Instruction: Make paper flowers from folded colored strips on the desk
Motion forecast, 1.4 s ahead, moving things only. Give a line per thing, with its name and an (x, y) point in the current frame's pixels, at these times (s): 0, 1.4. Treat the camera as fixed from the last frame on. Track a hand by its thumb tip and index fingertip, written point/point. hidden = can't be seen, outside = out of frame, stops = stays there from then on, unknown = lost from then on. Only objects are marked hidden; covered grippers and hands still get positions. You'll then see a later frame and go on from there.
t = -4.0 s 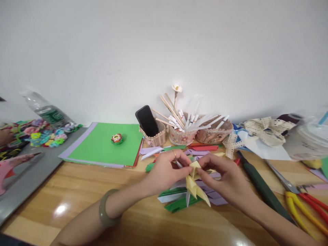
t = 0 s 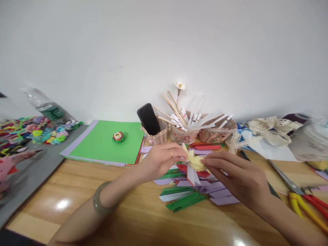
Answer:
yellow folded paper flower: (193, 163) (199, 171)
left hand: (183, 160)/(188, 161) (191, 169)/(197, 164)

